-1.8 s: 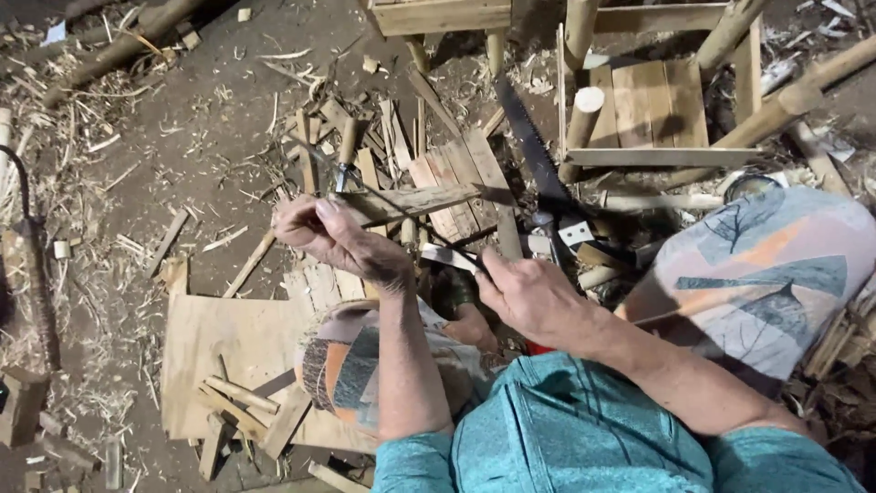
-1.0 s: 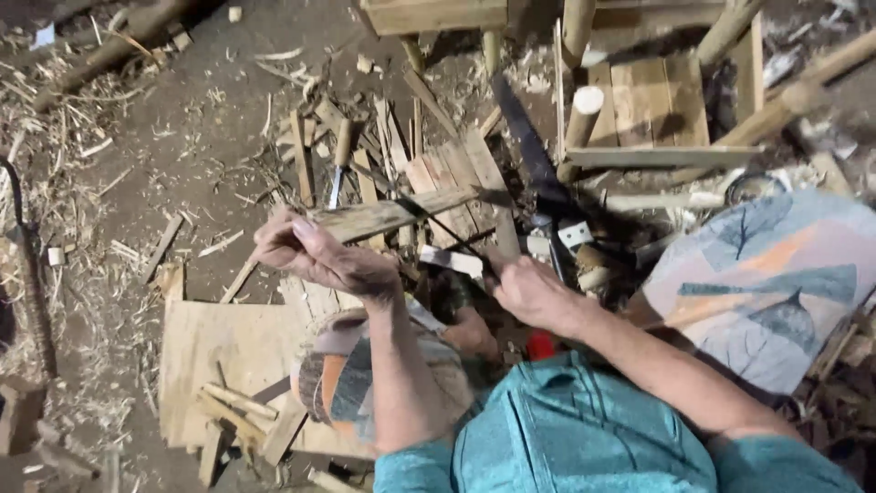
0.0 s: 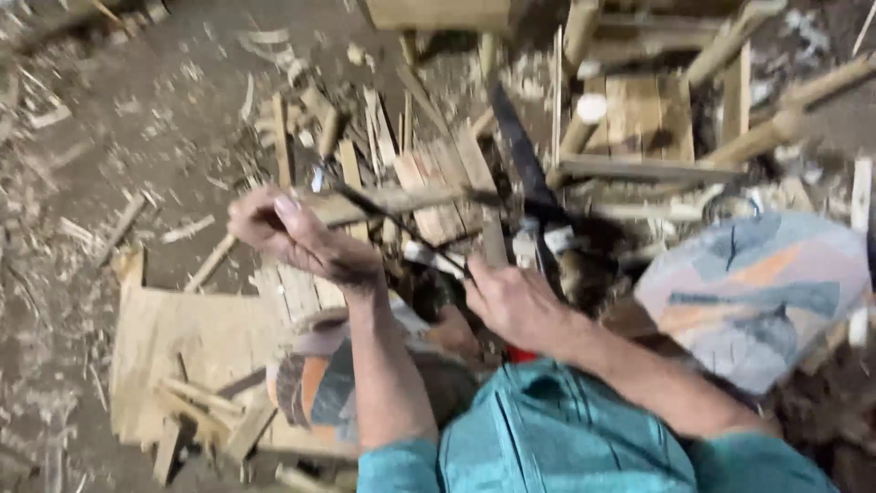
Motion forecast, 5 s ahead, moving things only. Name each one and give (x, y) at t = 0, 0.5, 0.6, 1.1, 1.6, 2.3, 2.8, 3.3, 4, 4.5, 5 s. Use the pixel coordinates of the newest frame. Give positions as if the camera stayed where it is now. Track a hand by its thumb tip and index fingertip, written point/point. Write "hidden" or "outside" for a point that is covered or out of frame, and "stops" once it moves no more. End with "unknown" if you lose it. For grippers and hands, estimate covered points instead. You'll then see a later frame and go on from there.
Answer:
split wooden stick: (359, 205) (360, 198) (361, 196) (361, 195) (366, 200) (382, 196) (379, 188) (361, 181) (345, 166) (338, 163) (321, 152)
long-handled curved billhook: (463, 271) (480, 238) (485, 243) (467, 250) (474, 248) (467, 252) (457, 264) (479, 230) (491, 217) (448, 229) (464, 221)
left hand: (283, 189)/(283, 196) (289, 186)/(284, 199) (283, 186)/(280, 181) (265, 192)/(285, 173) (264, 194)/(282, 186) (279, 182)/(289, 168) (268, 174)/(277, 163) (249, 169)/(254, 152) (290, 141)/(320, 131) (270, 133)/(296, 138) (247, 122)/(287, 136)
right hand: (465, 282)/(472, 280) (476, 258)/(489, 260) (475, 262)/(491, 270) (468, 281)/(488, 292) (489, 273)/(485, 271) (470, 275)/(477, 274) (474, 276)/(479, 284) (478, 258)/(487, 248) (491, 236)/(495, 235) (453, 244)/(457, 242) (466, 235)/(471, 239)

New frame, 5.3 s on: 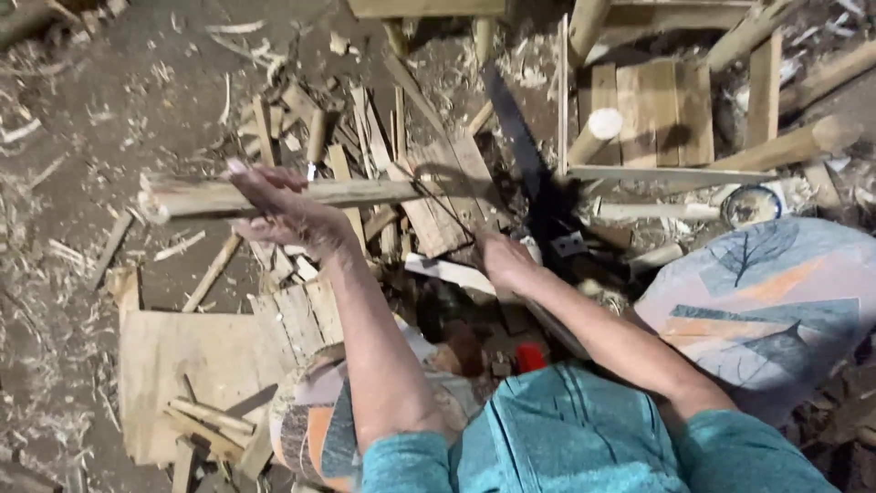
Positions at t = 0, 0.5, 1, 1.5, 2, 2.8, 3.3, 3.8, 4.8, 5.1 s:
split wooden stick: (312, 193) (303, 219) (286, 321) (310, 326) (331, 329) (304, 252) (339, 235) (343, 229) (328, 223) (324, 215)
long-handled curved billhook: (474, 236) (485, 226) (556, 233) (592, 247) (633, 264) (544, 230) (487, 252) (465, 262) (475, 250) (468, 249)
left hand: (227, 164)/(268, 172) (196, 210)/(236, 195) (52, 370)/(93, 350) (69, 371)/(99, 352) (86, 380)/(108, 333) (215, 268)/(222, 243) (318, 208)/(259, 195) (260, 222)/(298, 213) (230, 220)/(272, 213) (225, 236)/(270, 208)
right hand: (476, 249)/(482, 254) (487, 239)/(493, 246) (530, 252)/(533, 224) (558, 275)/(564, 239) (598, 294)/(596, 257) (539, 234)/(538, 211) (489, 269)/(487, 254) (476, 284)/(477, 288) (475, 264)/(475, 264) (476, 259)/(471, 261)

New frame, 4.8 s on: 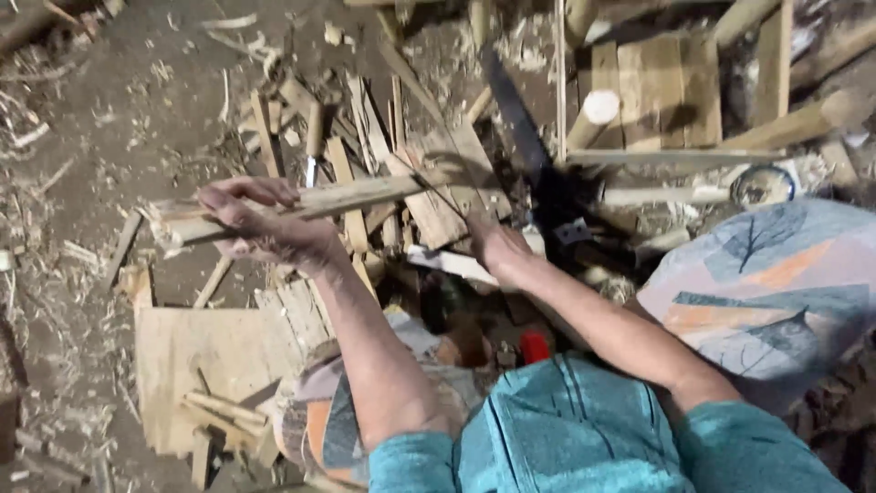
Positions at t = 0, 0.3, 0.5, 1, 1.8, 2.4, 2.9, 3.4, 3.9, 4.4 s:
split wooden stick: (308, 204) (304, 196) (305, 199) (278, 187) (288, 176) (322, 223) (325, 243) (319, 242) (293, 221) (298, 215)
long-handled curved billhook: (469, 226) (462, 224) (463, 220) (467, 207) (463, 203) (426, 254) (430, 264) (425, 265) (431, 229) (447, 234)
left hand: (204, 205)/(250, 196) (201, 221)/(248, 191) (217, 195)/(255, 191) (139, 155)/(211, 162) (221, 174)/(239, 141) (225, 212)/(220, 199) (207, 258)/(215, 232) (197, 257)/(204, 222) (126, 295)/(146, 232) (139, 270)/(160, 229)
right hand: (470, 240)/(470, 240) (470, 235)/(466, 237) (468, 232)/(467, 232) (464, 198)/(460, 226) (459, 199)/(467, 223) (445, 267)/(418, 232) (445, 283)/(434, 258) (445, 286)/(438, 273) (444, 264)/(442, 248) (471, 250)/(452, 219)

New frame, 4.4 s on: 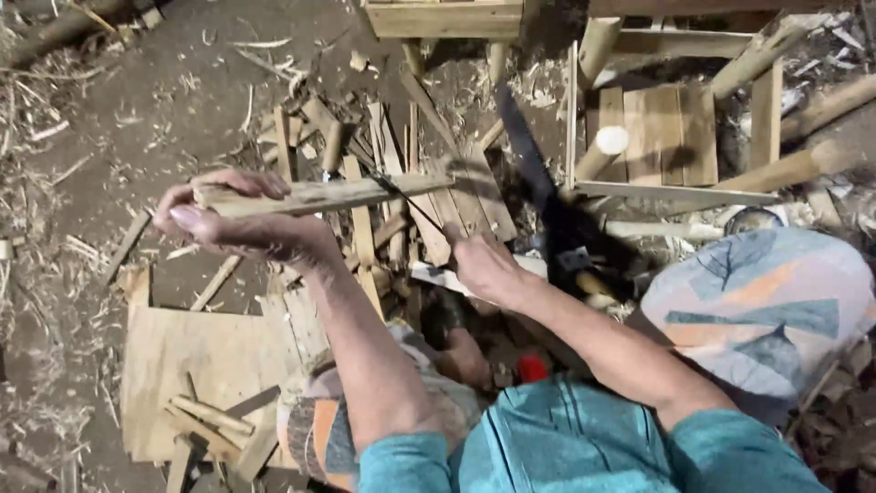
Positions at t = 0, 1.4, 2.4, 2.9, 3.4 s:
split wooden stick: (323, 196) (328, 177) (223, 294) (248, 335) (431, 252)
long-handled curved billhook: (452, 240) (460, 229) (457, 246) (528, 216) (634, 272)
left hand: (180, 227)/(201, 196) (286, 143)/(297, 143) (5, 396)/(77, 348) outside/(27, 414) (221, 270)/(256, 259)
right hand: (473, 255)/(457, 227) (468, 241)/(466, 245) (479, 254)/(465, 221) (517, 227)/(499, 219) (594, 268)/(584, 249)

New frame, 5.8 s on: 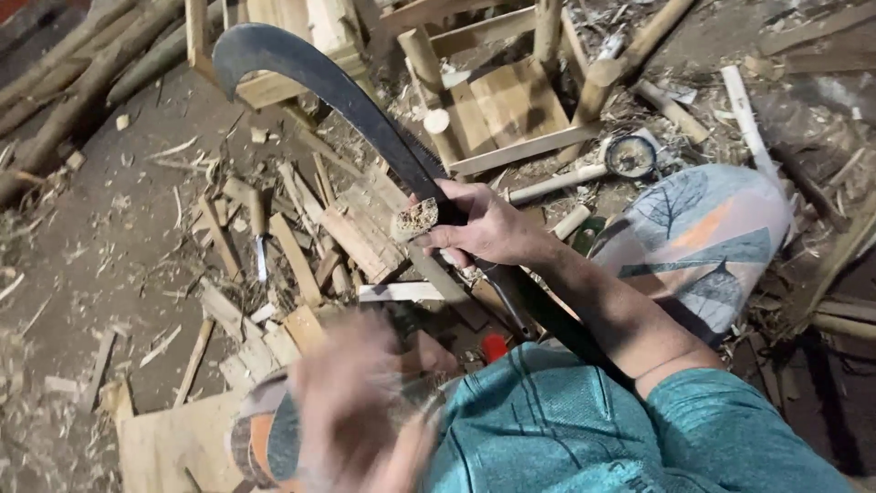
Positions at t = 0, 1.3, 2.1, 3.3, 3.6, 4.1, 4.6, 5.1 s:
split wooden stick: (415, 219) (270, 246) (249, 253) (222, 236) (232, 233) (242, 222) (259, 226) (254, 236)
long-handled curved billhook: (449, 212) (354, 286) (352, 285) (404, 245) (375, 265) (346, 279) (361, 269) (368, 271)
left hand: (454, 396)/(384, 337) (169, 273)/(97, 254) (162, 285)/(63, 283) (147, 238)/(79, 211) (120, 232)/(69, 209) (128, 228)/(49, 206) (149, 246)/(36, 232) (132, 262)/(67, 238)
right hand: (428, 247)/(409, 209) (377, 296)/(355, 275) (374, 292)/(366, 284) (418, 254)/(406, 246) (389, 281)/(375, 254) (374, 292)/(363, 283) (372, 286)/(392, 300) (387, 293)/(379, 274)

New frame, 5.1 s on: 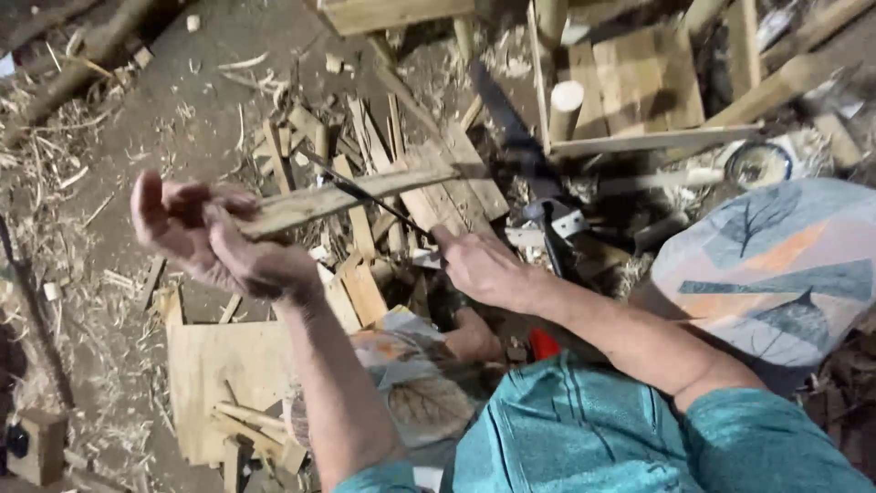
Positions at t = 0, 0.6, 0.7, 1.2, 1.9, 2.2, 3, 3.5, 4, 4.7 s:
split wooden stick: (337, 196) (357, 203) (354, 210) (352, 202) (356, 194) (354, 202) (334, 196) (335, 206) (336, 193) (325, 185)
long-handled curved billhook: (434, 240) (422, 254) (420, 257) (422, 252) (431, 242) (445, 237) (463, 228) (419, 240) (447, 229) (464, 221)
left hand: (206, 210)/(143, 180) (194, 253)/(260, 245) (197, 254)/(263, 252) (197, 241)/(253, 237) (181, 228)/(245, 230) (181, 232)/(241, 227) (159, 214)/(187, 211) (186, 245)/(242, 223) (188, 222)/(236, 206) (168, 218)/(219, 193)
right hand: (452, 267)/(445, 244) (448, 254)/(463, 262) (429, 250)/(463, 260) (438, 270)/(432, 251) (460, 247)/(446, 234) (451, 249)/(448, 260) (467, 244)/(461, 237) (447, 254)/(431, 236) (461, 239)/(447, 224) (469, 237)/(468, 243)

